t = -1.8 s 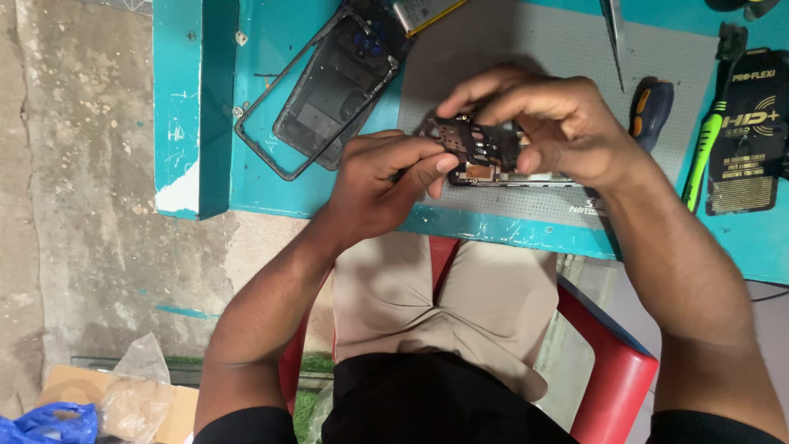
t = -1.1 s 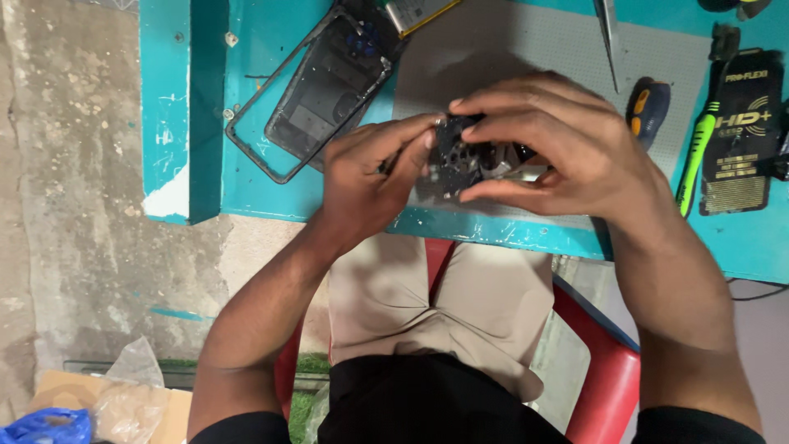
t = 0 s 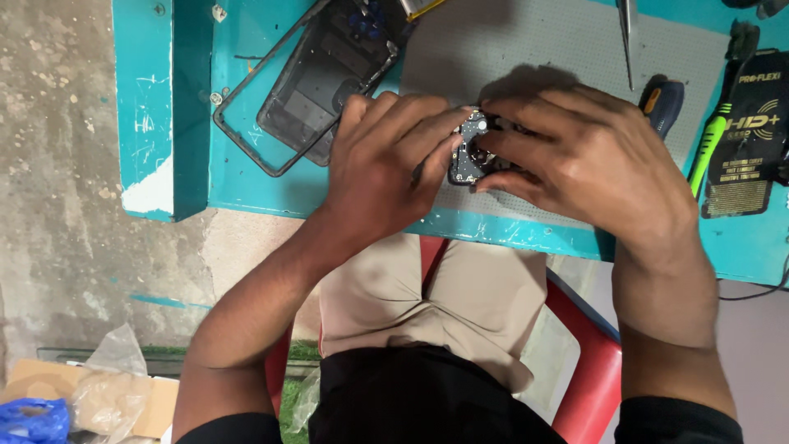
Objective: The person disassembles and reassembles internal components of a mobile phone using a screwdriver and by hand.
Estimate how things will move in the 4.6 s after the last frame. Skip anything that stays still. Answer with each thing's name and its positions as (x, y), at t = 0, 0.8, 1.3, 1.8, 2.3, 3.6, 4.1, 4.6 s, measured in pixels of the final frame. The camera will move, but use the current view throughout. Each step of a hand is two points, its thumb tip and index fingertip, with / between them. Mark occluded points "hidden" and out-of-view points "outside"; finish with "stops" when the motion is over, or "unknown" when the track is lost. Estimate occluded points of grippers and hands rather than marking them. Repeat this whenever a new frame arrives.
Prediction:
black plastic motherboard cover: (471, 147) (472, 146) (475, 147) (479, 147) (480, 149) (496, 141) (524, 106) (518, 117)
opened phone body: (505, 154) (511, 152) (516, 154) (534, 156) (533, 156) (538, 158) stops
left hand: (453, 142)/(464, 111) (467, 163)/(470, 132) (473, 170)/(472, 133) (476, 175)/(470, 139) (477, 178)/(470, 125) (485, 194)/(475, 128) (477, 187)/(471, 121) (470, 167)/(471, 124)
right hand: (489, 187)/(492, 143) (500, 183)/(493, 147) (501, 184)/(495, 140) (509, 180)/(502, 130) (502, 182)/(506, 120) (513, 172)/(517, 114) (533, 144)/(544, 93) (528, 152)/(535, 99)

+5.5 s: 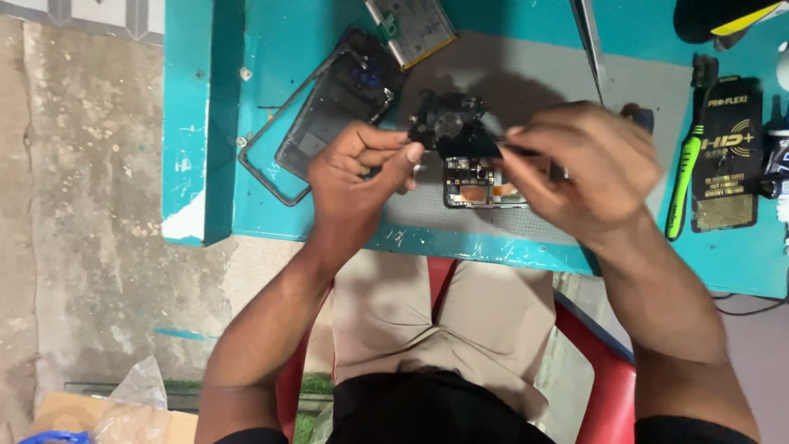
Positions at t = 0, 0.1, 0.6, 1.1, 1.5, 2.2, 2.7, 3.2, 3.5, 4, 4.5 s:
black plastic motherboard cover: (454, 127) (454, 134) (467, 140) (480, 160) (459, 161) (458, 161) (462, 160) (460, 161) (467, 163) stops
opened phone body: (503, 185) (503, 185) (503, 185) (503, 185) (485, 166) (497, 160) (510, 158) (502, 162) (511, 182) (521, 186) (526, 200)
left hand: (413, 152)/(406, 143) (420, 159)/(408, 150) (440, 185)/(430, 171) (422, 151)/(431, 141) (446, 170)/(448, 145) (449, 174)/(451, 143) (447, 167)/(449, 154) (446, 193)/(450, 150) (457, 194)/(450, 155) (456, 185)/(444, 162) (445, 175)/(449, 144)
right hand: (501, 149)/(523, 131) (480, 148)/(489, 128) (433, 182)/(469, 118) (490, 202)/(488, 154) (479, 196)/(473, 155) (476, 195)/(468, 148) (473, 188)/(463, 148) (478, 187)/(465, 147) (476, 158)/(461, 114) (486, 153)/(490, 126) (497, 171)/(479, 153)

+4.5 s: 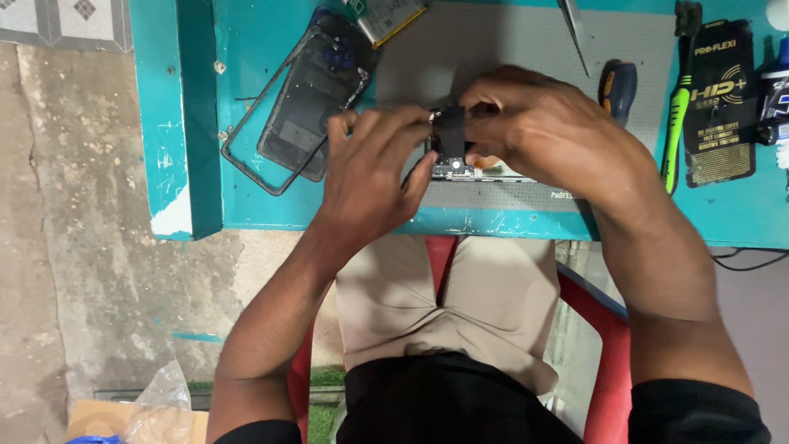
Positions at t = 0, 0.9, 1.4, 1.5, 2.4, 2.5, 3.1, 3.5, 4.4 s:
left hand: (431, 159)/(431, 127) (441, 166)/(448, 140) (443, 172)/(444, 143) (446, 173)/(444, 144) (456, 188)/(443, 147) (455, 191)/(443, 148) (457, 188)/(443, 149) (452, 179)/(437, 133) (446, 176)/(441, 128)
right hand: (482, 149)/(461, 133) (480, 153)/(469, 122) (487, 148)/(479, 107) (487, 153)/(475, 115) (478, 144)/(474, 119) (481, 138)/(477, 122) (474, 145)/(472, 126) (476, 150)/(473, 121) (477, 165)/(475, 121)

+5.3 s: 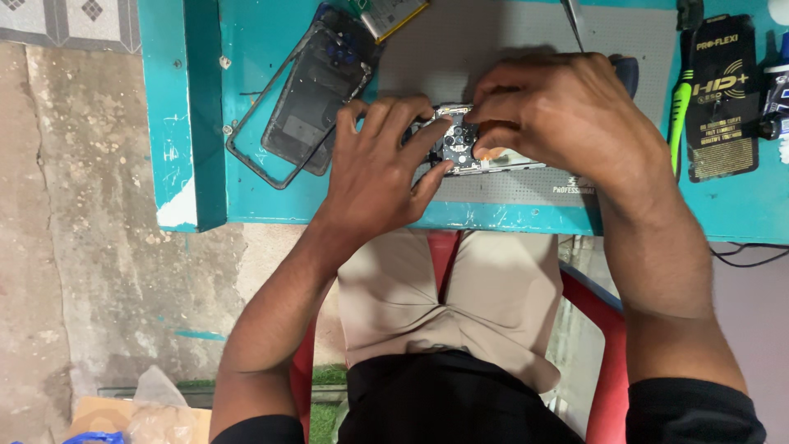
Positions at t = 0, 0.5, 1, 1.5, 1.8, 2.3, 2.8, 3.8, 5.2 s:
left hand: (448, 166)/(445, 123) (449, 168)/(444, 125) (449, 170)/(446, 126) (451, 176)/(444, 122) (449, 176)/(443, 120) (452, 175)/(443, 121) (451, 174)/(442, 119) (447, 177)/(445, 111) (447, 169)/(434, 76)

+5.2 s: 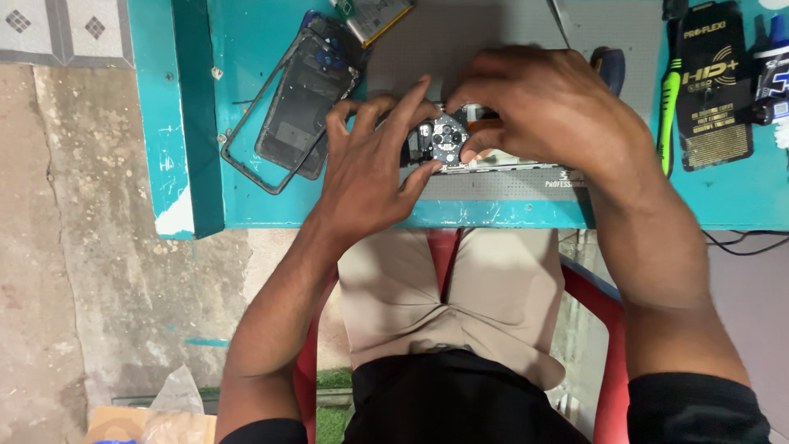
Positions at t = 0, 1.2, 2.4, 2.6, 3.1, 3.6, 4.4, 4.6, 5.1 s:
black plastic motherboard cover: (444, 137) (461, 147) stops
opened phone body: (488, 138) (509, 145) stops
dark blue and orange screwdriver: (608, 69) (608, 69) (605, 68) (602, 62) (643, 45) (614, 104) (604, 129) (611, 136) (621, 190)
left hand: (438, 170)/(419, 78) (427, 154)/(424, 100) (452, 48)/(451, 52) (443, 42)/(444, 47) (448, 81)/(440, 89) (468, 245)/(461, 242) (448, 225)/(443, 210) (450, 223)/(444, 203) (459, 228)/(448, 194)
right hand: (469, 158)/(455, 105) (629, 33)/(666, 8) (624, 107)/(672, 60) (622, 102)/(670, 62) (648, 93)/(726, 56) (607, 176)/(693, 98) (575, 188)/(680, 118) (586, 186)/(683, 121) (562, 227)/(700, 217)

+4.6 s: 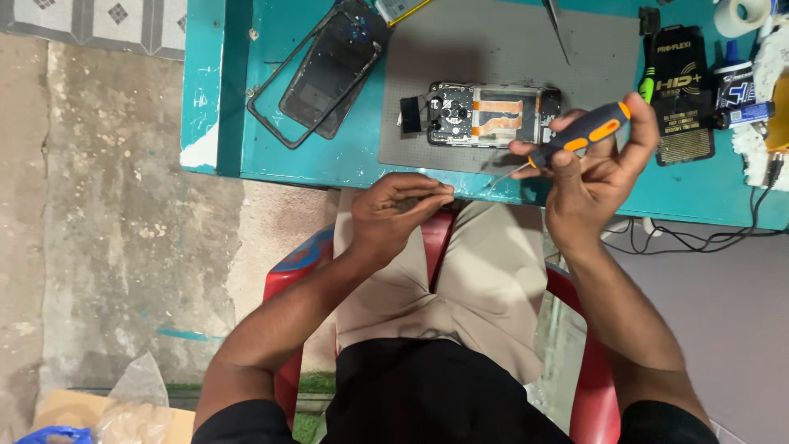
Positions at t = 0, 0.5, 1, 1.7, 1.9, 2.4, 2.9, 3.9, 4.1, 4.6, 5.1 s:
opened phone body: (494, 116) (494, 116) (494, 116) (494, 116) (494, 116) (494, 116) (481, 115) stops
dark blue and orange screwdriver: (579, 134) (580, 178) (562, 205) (550, 211) (534, 224) (561, 82) (526, 27) (509, 35) (509, 34) (506, 37) (495, 40)
left hand: (437, 202)/(432, 182) (446, 204)/(437, 170) (452, 210)/(442, 172) (454, 211)/(444, 176) (453, 212)/(443, 179) (470, 130)/(462, 88) (463, 89)/(471, 38) (440, 92)/(464, 28) (440, 88)/(463, 32) (438, 91)/(461, 35) (441, 98)/(452, 69)
right hand: (559, 149)/(635, 97) (540, 191)/(655, 164) (520, 216)/(626, 198) (502, 222)/(598, 210) (582, 223)/(517, 205) (513, 112)/(614, 53) (495, 50)/outside (479, 62)/outside (477, 63)/outside (474, 65)/outside (468, 73)/(516, 2)

